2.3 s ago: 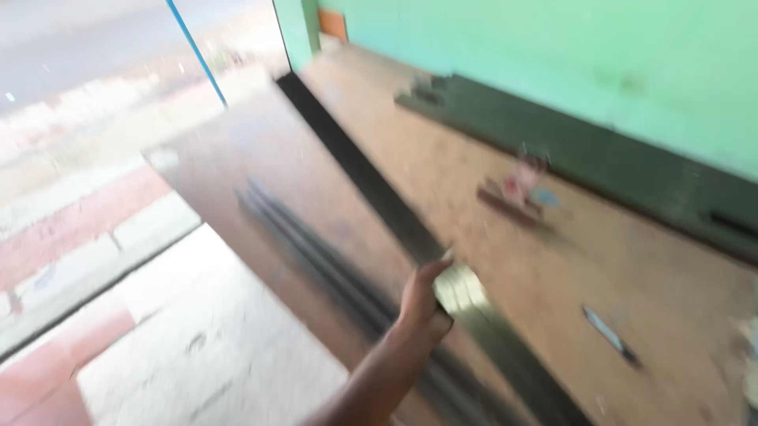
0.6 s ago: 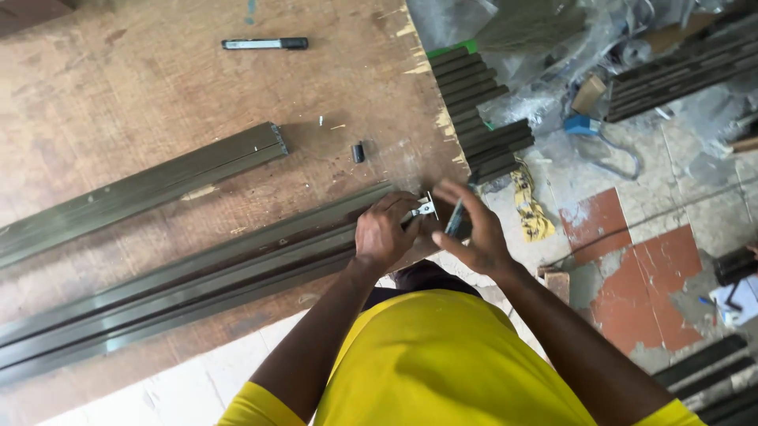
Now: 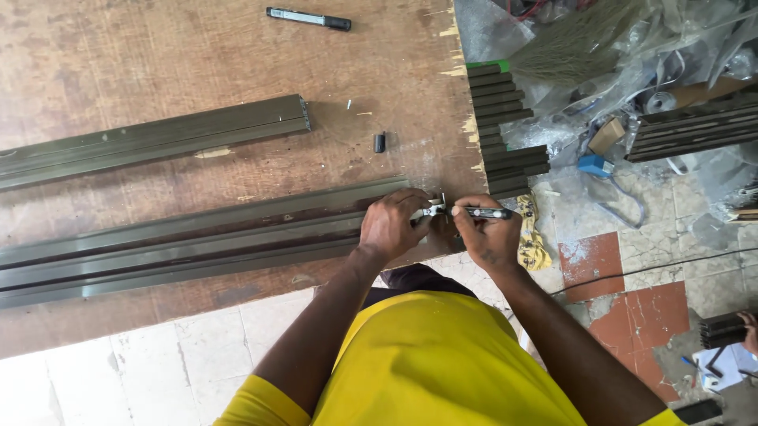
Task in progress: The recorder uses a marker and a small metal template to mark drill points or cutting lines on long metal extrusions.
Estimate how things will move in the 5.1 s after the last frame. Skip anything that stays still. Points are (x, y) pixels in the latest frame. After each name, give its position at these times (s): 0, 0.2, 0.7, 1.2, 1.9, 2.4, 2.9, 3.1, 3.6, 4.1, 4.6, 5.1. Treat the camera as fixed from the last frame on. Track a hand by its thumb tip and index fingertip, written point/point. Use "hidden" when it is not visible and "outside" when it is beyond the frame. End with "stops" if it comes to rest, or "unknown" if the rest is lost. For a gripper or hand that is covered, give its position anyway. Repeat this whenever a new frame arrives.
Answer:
black and white marker: (483, 213) (477, 211) (453, 208) (467, 206) (464, 175) (452, 190) (453, 183) (455, 184) (468, 173) (482, 181) (456, 181) (454, 179)
small T-shaped metal template: (434, 211) (433, 209) (424, 212) (437, 212) (421, 186) (418, 188) (414, 189) (415, 189) (421, 189) (456, 177) (433, 187) (419, 191)
long narrow metal extrusion: (204, 219) (204, 219) (204, 219) (204, 219) (205, 220) (201, 224) (194, 227) (197, 226) (189, 227) (192, 215) stops
long narrow metal extrusion: (216, 240) (216, 240) (213, 244) (204, 244) (207, 255) stops
left hand: (427, 220)/(427, 205) (425, 219)/(425, 204) (423, 221)/(426, 200) (407, 211)/(413, 200) (419, 193)/(417, 181) (419, 197)/(414, 181) (419, 198)/(415, 181) (417, 198)/(414, 182) (420, 201)/(415, 182) (394, 205)/(392, 163) (392, 205)/(396, 178) (428, 204)/(423, 172)
right hand: (456, 208)/(458, 204) (450, 208)/(454, 203) (440, 214)/(439, 201) (448, 211)/(452, 202) (445, 181)/(441, 164) (436, 192)/(439, 179) (433, 188)/(440, 178) (434, 191)/(437, 177) (446, 169)/(450, 163) (462, 185)/(467, 173) (445, 191)/(446, 178) (440, 190)/(434, 172)

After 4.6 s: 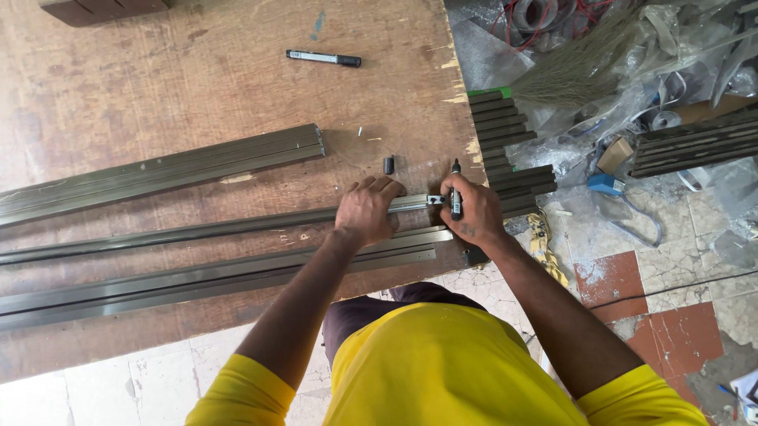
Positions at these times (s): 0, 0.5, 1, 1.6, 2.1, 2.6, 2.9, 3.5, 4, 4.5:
black and white marker: (456, 193) (453, 191) (453, 201) (466, 185) (489, 194) (496, 211) (473, 210) (479, 209) (450, 218) (467, 209)
small T-shaped metal template: (435, 200) (420, 203) (419, 203) (417, 204) (468, 184) (472, 202) (451, 212) (429, 216) stops
long narrow metal extrusion: (216, 228) (215, 229) (213, 231) (209, 232) (207, 211) stops
long narrow metal extrusion: (225, 269) (225, 269) (225, 269) (225, 269) (225, 269) (225, 254) (222, 250) stops
left hand: (396, 218)/(399, 192) (430, 216)/(424, 186) (429, 217)/(423, 185) (421, 218)/(425, 184) (407, 213)/(410, 188) (418, 236)/(407, 204) (390, 236)/(391, 215) (441, 228)/(434, 200) (436, 229)/(433, 201) (433, 231)/(434, 196)
right hand: (446, 203)/(446, 191) (440, 202)/(433, 185) (433, 200)/(438, 192) (438, 190)/(443, 188) (474, 189)/(481, 177) (479, 210)/(487, 195) (462, 217)/(465, 204) (458, 208)/(454, 196) (438, 220)/(438, 210) (448, 203)/(450, 196)

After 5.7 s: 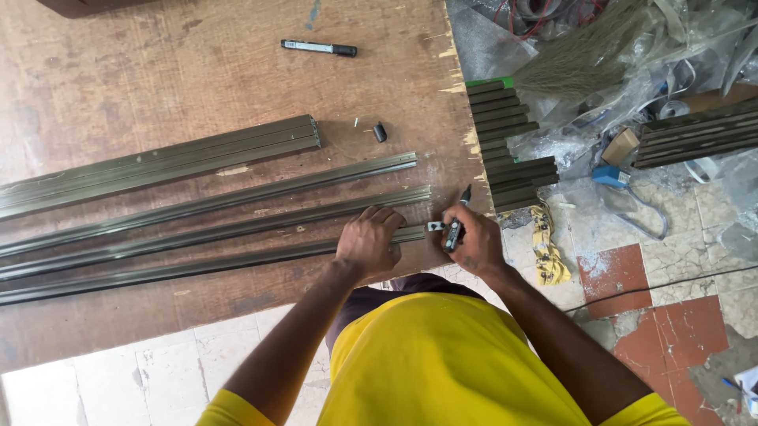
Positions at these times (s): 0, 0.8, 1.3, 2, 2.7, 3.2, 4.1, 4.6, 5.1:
black and white marker: (456, 225) (453, 233) (434, 233) (484, 215) (427, 196) (458, 228) (248, 212) (397, 147) (414, 131)
small T-shaped metal template: (436, 226) (420, 232) (417, 233) (464, 199) (427, 128) (427, 128) (427, 128) (427, 128) (409, 127)
long narrow metal extrusion: (210, 204) (210, 204) (210, 204) (190, 212) (130, 234) (82, 112) (30, 260) (103, 241) (185, 228)
long narrow metal extrusion: (216, 231) (216, 231) (216, 231) (198, 240) (135, 247) (106, 132) (50, 273) (122, 254) (188, 241)
long narrow metal extrusion: (214, 263) (209, 267) (209, 267) (194, 268) (130, 267) (116, 154) (7, 300) (108, 274) (152, 277)
left hand: (390, 247)/(397, 224) (423, 246)/(418, 216) (424, 246)/(415, 217) (379, 243)/(381, 163) (257, 258)/(241, 188) (25, 236)/(7, 151) (13, 321)/outside (195, 247)/(187, 232) (342, 242)/(348, 222)
right hand: (446, 229)/(448, 220) (429, 232)/(432, 224) (423, 238)/(419, 227) (464, 208)/(470, 199) (402, 206)/(426, 175) (429, 197)/(451, 188) (260, 254)/(235, 211) (371, 143)/(379, 136) (418, 158)/(407, 129)

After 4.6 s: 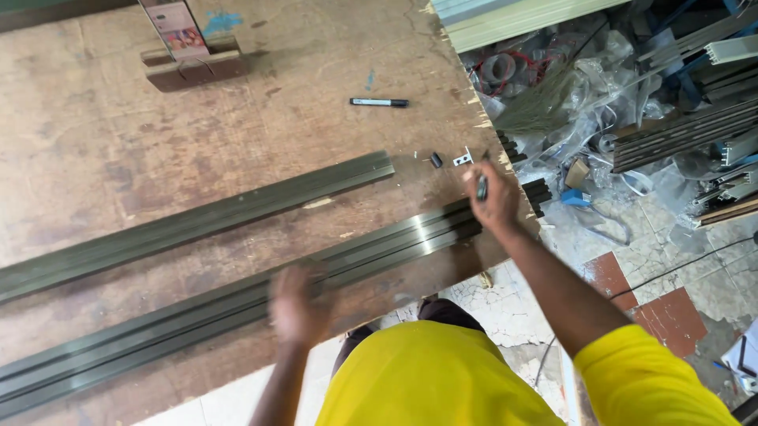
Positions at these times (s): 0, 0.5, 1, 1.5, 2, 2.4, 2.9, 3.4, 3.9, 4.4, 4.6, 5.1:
black and white marker: (482, 181) (482, 170) (531, 234) (558, 237) (539, 238) (526, 236) (535, 242) (532, 226) (516, 220) (546, 211) (537, 213) (520, 217)
small T-shaped metal template: (463, 159) (456, 170) (492, 234) (486, 248) (483, 247) (476, 250) (493, 244) (488, 228) (457, 224) (486, 230) (485, 229) (472, 233)
long narrow metal extrusion: (255, 285) (324, 265) stops
long narrow metal extrusion: (259, 299) (315, 280) (315, 280) (315, 280) (315, 280) (315, 280) (315, 280) (343, 291) (404, 247) (346, 284) stops
long narrow metal extrusion: (264, 315) (333, 304) (372, 298) (385, 301) (386, 303) (378, 305) (388, 304) stops
left hand: (328, 284)/(320, 271) (447, 264)/(449, 247) (488, 260)/(483, 241) (505, 251)/(500, 242) (505, 250)/(499, 240) (500, 251)/(493, 239) (493, 248)/(490, 232) (500, 241)/(484, 221) (481, 229)/(476, 214) (508, 232)/(503, 222) (506, 232)/(502, 220) (502, 233)/(495, 221)
right hand: (459, 180)/(464, 175) (486, 191)/(477, 169) (519, 234)/(520, 228) (539, 240)/(531, 229) (523, 242)/(523, 234) (515, 244)/(514, 234) (522, 240)/(522, 235) (518, 229)/(519, 212) (506, 215)/(506, 202) (526, 217)/(525, 212) (520, 218)/(521, 212) (509, 223)/(511, 217)

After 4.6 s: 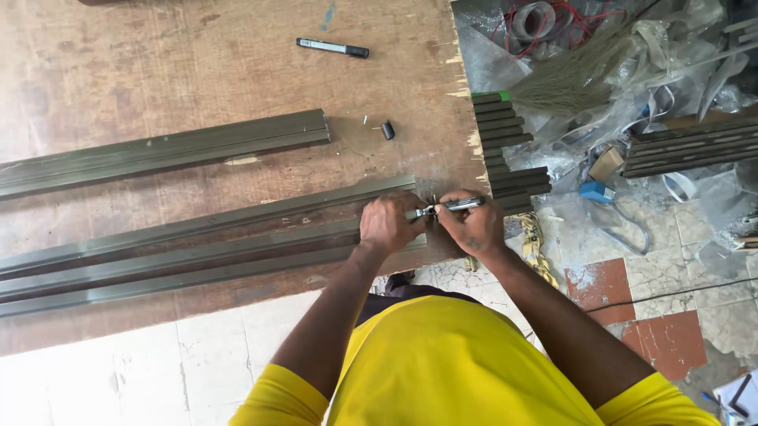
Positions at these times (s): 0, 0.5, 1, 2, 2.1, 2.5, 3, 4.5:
black and white marker: (459, 205) (442, 206) (465, 206) (441, 191) (436, 193) (427, 192) (448, 187) (426, 199)
small T-shaped metal template: (425, 211) (411, 213) (441, 204) (405, 197) (403, 199) (395, 201) (427, 188) (403, 203)
long narrow metal extrusion: (208, 221) (208, 221) (202, 234) (195, 236) (194, 236) (192, 235) (193, 233) (191, 225)
long narrow metal extrusion: (213, 247) (208, 251) (209, 263) stops
left hand: (422, 221)/(423, 206) (421, 221)/(419, 205) (415, 222)/(414, 200) (404, 206)/(398, 193) (404, 206)/(399, 192) (401, 208)/(397, 190) (389, 209)/(380, 182) (413, 216)/(406, 188)
right hand: (439, 208)/(443, 201) (427, 211)/(431, 204) (445, 208)/(447, 199) (419, 193)/(423, 189) (417, 194)/(422, 188) (409, 196)/(417, 191) (434, 192)/(436, 182) (414, 203)/(415, 193)

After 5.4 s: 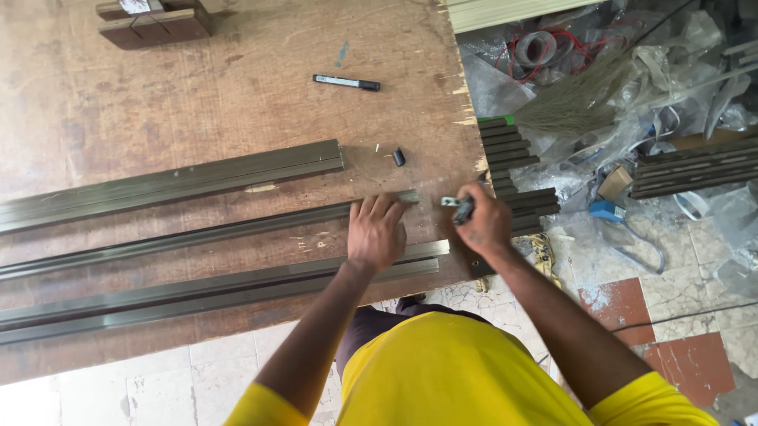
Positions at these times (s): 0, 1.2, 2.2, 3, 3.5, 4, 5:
black and white marker: (463, 211) (458, 222) (451, 223) (502, 223) (474, 234) (457, 252) (443, 253)
small T-shaped metal template: (450, 201) (444, 224) (429, 225) (482, 216) (453, 239) (428, 258) (423, 257)
long narrow metal extrusion: (225, 282) (228, 255) stops
long narrow metal extrusion: (220, 301) (220, 301) (220, 301) (219, 301) (223, 288) stops
left hand: (399, 227)/(408, 206) (393, 241)/(397, 220) (439, 240)/(436, 214) (409, 269)/(410, 236) (395, 275)/(402, 253) (433, 274)/(427, 238) (437, 272)/(430, 249)
right hand: (457, 206)/(459, 198) (454, 234)/(452, 221) (442, 230)/(438, 219) (487, 220)/(493, 210) (462, 242)/(464, 233) (449, 271)/(446, 252) (433, 260)/(434, 252)

